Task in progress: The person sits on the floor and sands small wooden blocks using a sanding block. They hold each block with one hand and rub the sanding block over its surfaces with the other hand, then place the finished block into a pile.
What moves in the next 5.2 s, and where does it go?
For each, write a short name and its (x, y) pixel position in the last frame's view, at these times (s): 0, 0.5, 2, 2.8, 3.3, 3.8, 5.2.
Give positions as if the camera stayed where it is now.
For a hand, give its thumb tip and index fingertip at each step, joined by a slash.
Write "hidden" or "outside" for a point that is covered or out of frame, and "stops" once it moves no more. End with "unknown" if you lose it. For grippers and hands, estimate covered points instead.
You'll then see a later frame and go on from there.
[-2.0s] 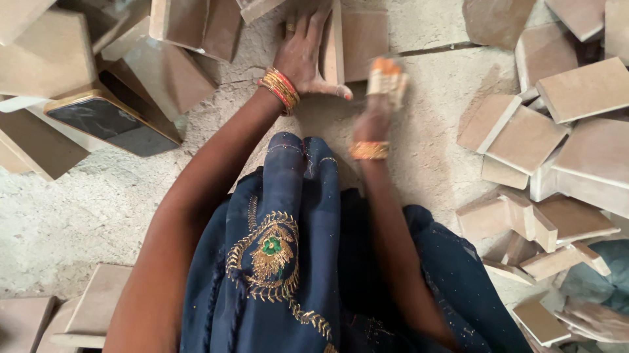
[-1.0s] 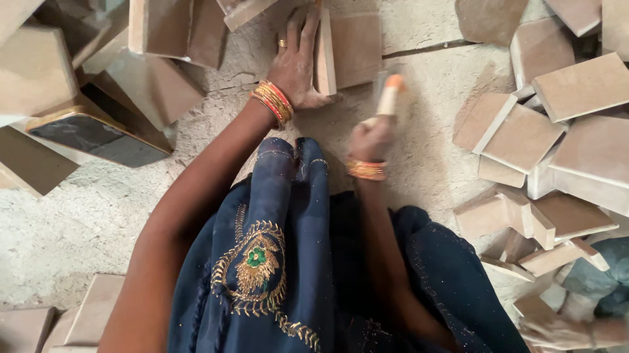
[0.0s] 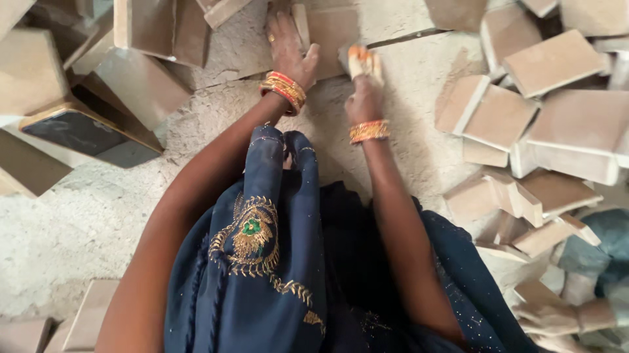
brown angled block stand: (326, 39) (324, 77) (325, 66) (318, 60) (319, 60) (327, 64) (321, 54)
grey sandpaper pad: (356, 61) (350, 119) (315, 105) (340, 46) (342, 64) (339, 101) (339, 65)
left hand: (327, 32)/outside (316, 52)/outside (316, 26)/outside (314, 15)/outside (314, 13)/outside (313, 19)/outside (312, 20)/(291, 2)
right hand: (351, 83)/(350, 69) (335, 143)/(344, 130) (292, 106)/(301, 77) (332, 60)/(326, 45) (337, 90)/(336, 76) (316, 124)/(324, 105) (327, 82)/(327, 74)

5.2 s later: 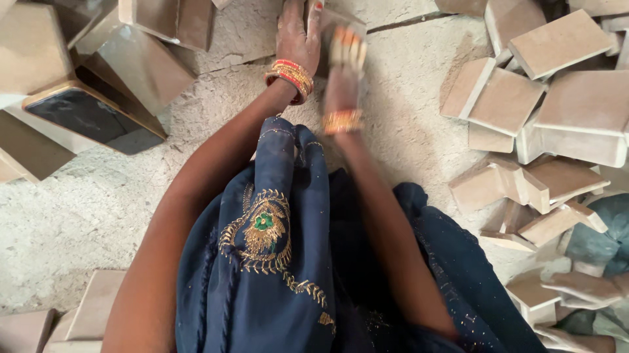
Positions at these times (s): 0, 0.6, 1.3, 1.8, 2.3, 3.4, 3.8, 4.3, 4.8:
brown angled block stand: (327, 34) (349, 35) outside (332, 8) (334, 4) outside (301, 36) (294, 20) (297, 21)
grey sandpaper pad: (344, 47) (355, 74) (415, 52) (371, 34) (395, 32) outside (299, 76) (307, 1) (312, 8)
left hand: outside (340, 20)/outside (349, 6)/outside (341, 47)/(344, 10) (347, 47)/(350, 8) (298, 4)/outside (269, 4)/outside (288, 1)/outside outside
right hand: (332, 65)/(332, 57) (344, 86)/(345, 83) (402, 80)/(405, 70) (357, 77)/(360, 53) (384, 54)/(383, 48) (306, 65)/(303, 27) (302, 123)/(306, 76) (315, 45)/outside (328, 39)/(323, 1)

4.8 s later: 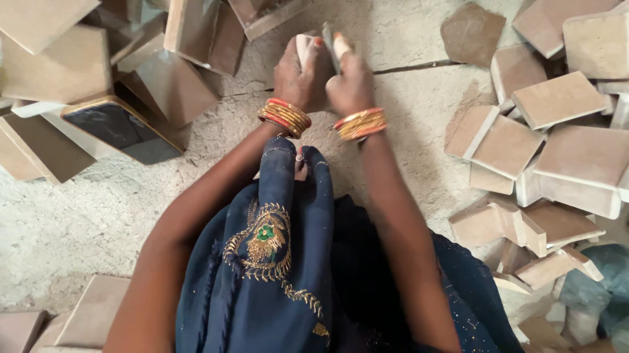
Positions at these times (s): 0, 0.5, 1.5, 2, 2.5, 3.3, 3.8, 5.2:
brown angled block stand: (316, 59) (349, 74) (348, 69) (357, 63) (361, 58) (353, 65) (357, 62) (364, 63)
grey sandpaper pad: (331, 47) (413, 78) (377, 107) (383, 52) (368, 121) (379, 88) (383, 104) (384, 80)
left hand: (317, 39)/(314, 32) (342, 65)/(364, 26) (352, 66)/(345, 48) (362, 76)/(351, 51) (363, 66)/(355, 36) (357, 75)/(348, 42) (357, 73)/(348, 45) (365, 74)/(355, 48)
right hand: (343, 76)/(341, 42) (409, 103)/(423, 59) (380, 100)/(388, 94) (375, 56)/(398, 58) (367, 135)/(381, 127) (379, 85)/(387, 84) (386, 98)/(395, 97) (382, 76)/(389, 88)

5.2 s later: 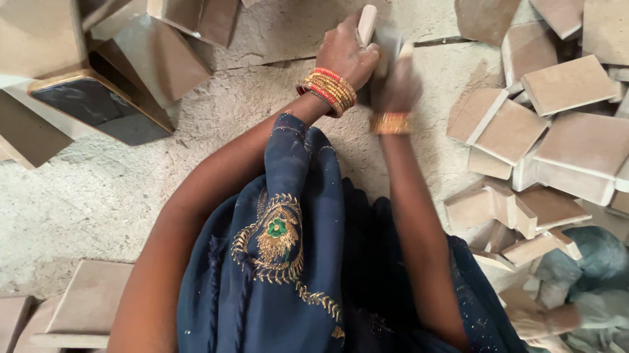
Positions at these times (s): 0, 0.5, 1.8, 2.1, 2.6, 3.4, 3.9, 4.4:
brown angled block stand: (371, 35) (366, 32) (348, 38) (334, 43) (325, 44) (332, 48) (352, 69) (363, 90)
grey sandpaper pad: (389, 55) (373, 110) (379, 25) (331, 85) (320, 76) (333, 89) (438, 119) (393, 126)
left hand: (372, 49)/(363, 18) (365, 43)/(360, 9) (353, 30)/(344, 20) (329, 14)/(328, 19) (312, 16)/(315, 15) (324, 21)/(323, 20) (335, 81)/(340, 82) (368, 121)/(371, 124)
right hand: (388, 50)/(393, 64) (372, 106)/(385, 115) (382, 37)/(398, 23) (329, 112)/(344, 75) (318, 100)/(335, 64) (333, 115)/(344, 83) (453, 123)/(457, 116) (398, 133)/(405, 121)

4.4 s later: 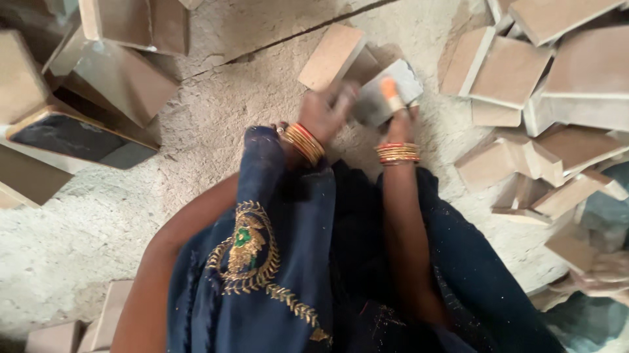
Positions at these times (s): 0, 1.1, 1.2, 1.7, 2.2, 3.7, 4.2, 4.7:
brown angled block stand: (340, 61) (347, 53) (352, 58) (344, 53) (352, 78) (351, 74) (357, 80) (328, 91)
grey sandpaper pad: (386, 93) (354, 72) (345, 86) (356, 64) (422, 70) (367, 88) (388, 75) (353, 109)
left hand: (352, 92)/(357, 95) (355, 39)/(353, 21) (354, 38)/(356, 20) (356, 37)/(357, 15) (359, 35)/(358, 11) (353, 39)/(352, 11) (355, 64)/(348, 30) (326, 115)/(316, 48)
right hand: (392, 99)/(398, 84) (336, 73)/(357, 63) (325, 88)/(343, 78) (343, 69)/(356, 65) (409, 75)/(428, 70) (356, 98)/(373, 76) (377, 92)/(382, 78) (349, 128)/(353, 105)

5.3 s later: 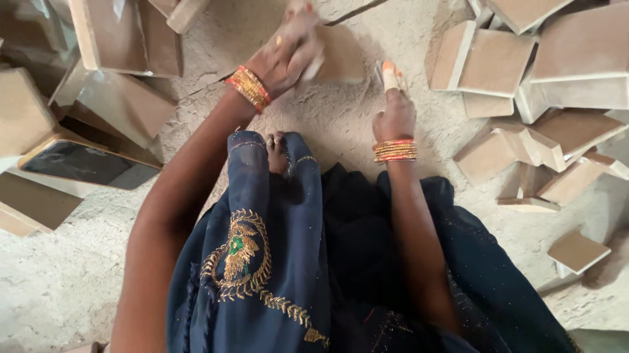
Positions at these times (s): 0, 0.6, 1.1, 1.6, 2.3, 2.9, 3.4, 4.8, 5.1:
grey sandpaper pad: (383, 76) (332, 84) (338, 93) (351, 48) (361, 78) (356, 85) (358, 69) (358, 52) (351, 94)
left hand: (307, 58)/(322, 42) (307, 28)/(296, 9) (306, 22)/(290, 1) unknown
right hand: (389, 110)/(391, 97) (305, 110)/(321, 71) (321, 99)/(325, 66) (341, 66)/(338, 44) (353, 83)/(352, 58) (350, 101)/(350, 74) (340, 68)/(340, 63) (350, 57)/(348, 52) (344, 109)/(343, 91)

